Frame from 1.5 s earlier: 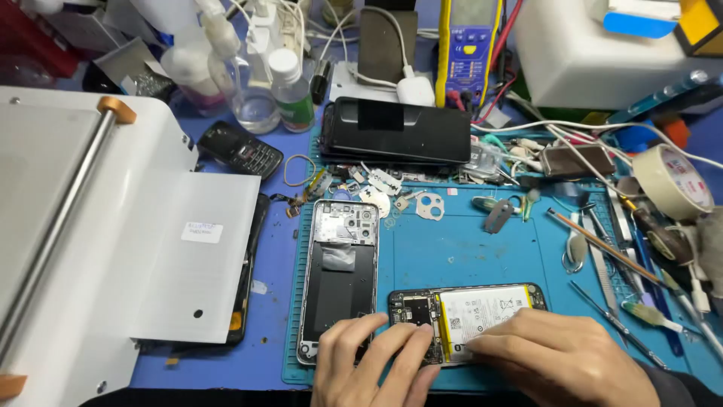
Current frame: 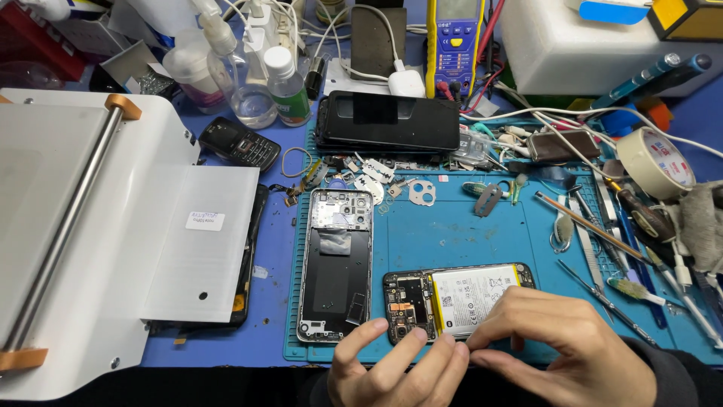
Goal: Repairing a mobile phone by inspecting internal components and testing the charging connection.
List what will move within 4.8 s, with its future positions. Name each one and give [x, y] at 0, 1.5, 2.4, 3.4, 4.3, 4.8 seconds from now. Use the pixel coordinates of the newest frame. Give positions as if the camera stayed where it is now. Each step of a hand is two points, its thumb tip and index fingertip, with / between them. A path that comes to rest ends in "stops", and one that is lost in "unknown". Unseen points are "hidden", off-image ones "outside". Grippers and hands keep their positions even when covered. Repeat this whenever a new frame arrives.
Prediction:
left hand: [449, 350]/[462, 351] [398, 343]/[392, 329] [400, 339]/[406, 331] [417, 348]/[415, 344] [411, 340]/[415, 336] [409, 346]/[417, 341]
right hand: [486, 369]/[479, 344] [468, 337]/[454, 317] [453, 339]/[442, 318] [446, 335]/[439, 317] stops

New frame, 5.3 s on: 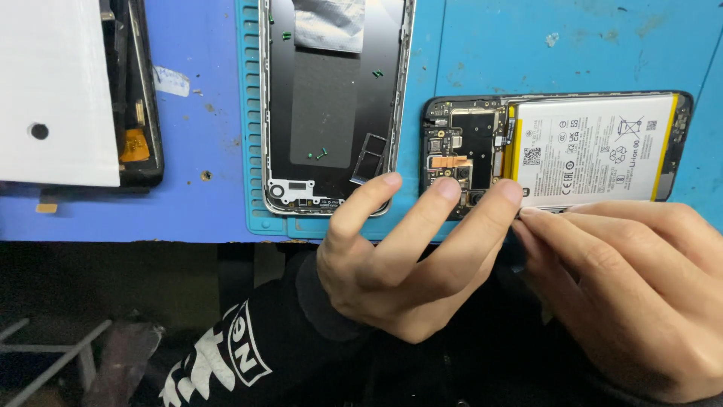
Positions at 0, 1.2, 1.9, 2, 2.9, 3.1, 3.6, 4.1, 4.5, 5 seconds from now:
left hand: [478, 237]/[488, 221] [468, 233]/[488, 222] [467, 237]/[501, 224] [460, 240]/[498, 228] [484, 235]/[533, 174] [510, 248]/[606, 112] [516, 241]/[636, 82] [515, 232]/[648, 36] [510, 246]/[651, 36] [503, 240]/[644, 30]
right hand: [529, 233]/[532, 208] [564, 244]/[592, 209] [651, 246]/[681, 219] [656, 246]/[683, 222] [697, 239]/outside [701, 226]/outside [702, 221]/outside outside outside outside

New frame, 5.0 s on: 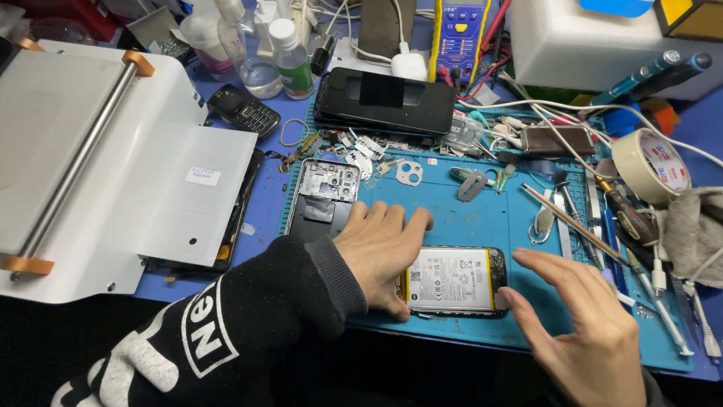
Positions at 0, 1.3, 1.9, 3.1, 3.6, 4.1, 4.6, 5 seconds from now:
opened smartphone with exposed battery: [437, 279] [456, 283] [496, 270] [458, 272] [454, 293] [456, 299] [449, 300] [442, 299]
left hand: [401, 322]/[424, 225] [415, 322]/[438, 226] [453, 353]/[397, 237] [494, 350]/[448, 247] [471, 331]/[422, 243] [472, 328]/[432, 269] [473, 343]/[432, 277] [468, 337]/[429, 283]
right hand: [508, 292]/[523, 254] [491, 274]/[486, 246] [556, 275]/[545, 251] [486, 288]/[474, 258] [477, 295]/[482, 272] [482, 297]/[483, 273] [477, 296]/[478, 269] [457, 298]/[470, 268]

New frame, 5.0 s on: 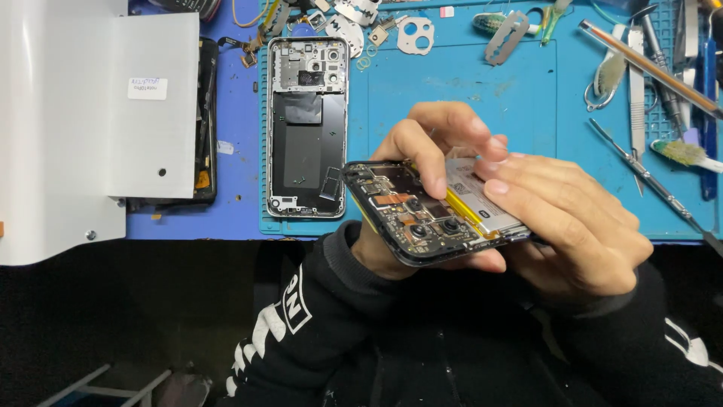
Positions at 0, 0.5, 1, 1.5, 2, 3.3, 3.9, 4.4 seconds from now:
opened smartphone with exposed battery: [459, 209] [457, 210] [456, 212] [463, 195] [480, 209] [459, 176] [459, 162] [456, 156]
left hand: [489, 267]/[436, 198] [494, 263]/[434, 200] [494, 261]/[443, 202] [500, 272]/[436, 137] [489, 287]/[441, 208] [489, 176]/[434, 155] [490, 158]/[457, 142] [488, 149]/[473, 152]
right hand: [477, 213]/[499, 174] [475, 212]/[499, 175] [461, 215]/[493, 175] [501, 199]/[502, 175] [531, 213]/[522, 178] [497, 201]/[554, 178] [505, 179]/[545, 149] [505, 176]/[557, 146]

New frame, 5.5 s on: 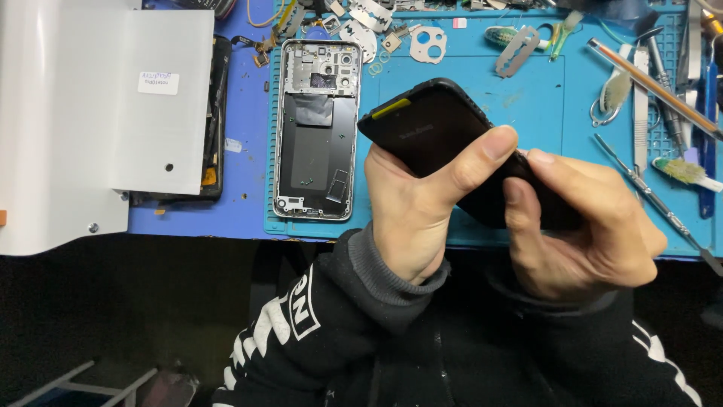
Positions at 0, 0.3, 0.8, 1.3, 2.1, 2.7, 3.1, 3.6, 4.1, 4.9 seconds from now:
opened smartphone with exposed battery: [470, 156] [464, 155] [467, 155] [478, 170] [480, 170] [474, 147] [466, 152] [452, 153] [443, 160] [476, 181]
left hand: [509, 142]/[482, 166] [499, 128]/[471, 153] [501, 129]/[473, 156] [502, 159]/[484, 151] [507, 159]/[482, 160] [513, 119]/[483, 139] [500, 124]/[481, 131] [477, 122]/[463, 120] [469, 130]/[456, 120] [486, 155]/[459, 149]
right hand: [516, 180]/[548, 161] [509, 169]/[536, 150] [512, 174]/[546, 156] [519, 192]/[576, 162] [520, 193]/[564, 179] [527, 154]/[553, 136] [521, 157]/[542, 132] [509, 151]/[529, 118] [502, 157]/[520, 128] [514, 186]/[581, 160]

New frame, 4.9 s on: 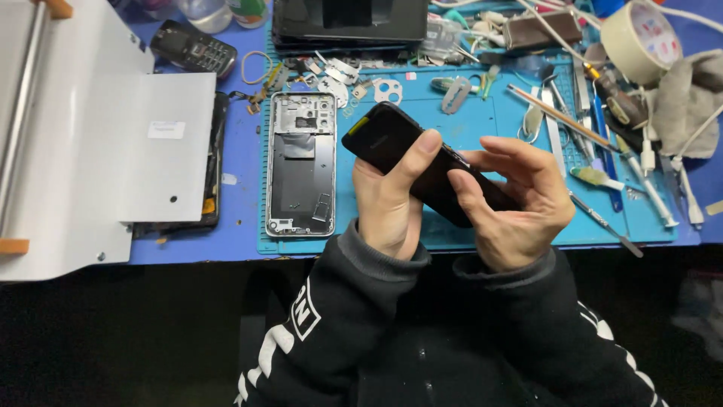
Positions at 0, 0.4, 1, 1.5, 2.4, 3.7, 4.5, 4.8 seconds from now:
opened smartphone with exposed battery: [429, 167] [442, 165] [444, 163] [434, 161] [419, 158] stops
left hand: [431, 140]/[414, 143] [441, 143]/[422, 136] [447, 146]/[430, 141] [446, 139]/[433, 147] [435, 127]/[426, 139] [436, 130]/[430, 128] stops
right hand: [457, 174]/[493, 146] [465, 175]/[504, 146] [467, 169]/[490, 155] [465, 168]/[484, 154] [457, 154]/[468, 137] [461, 153]/[468, 134] [458, 155]/[462, 141] [457, 156]/[461, 141]

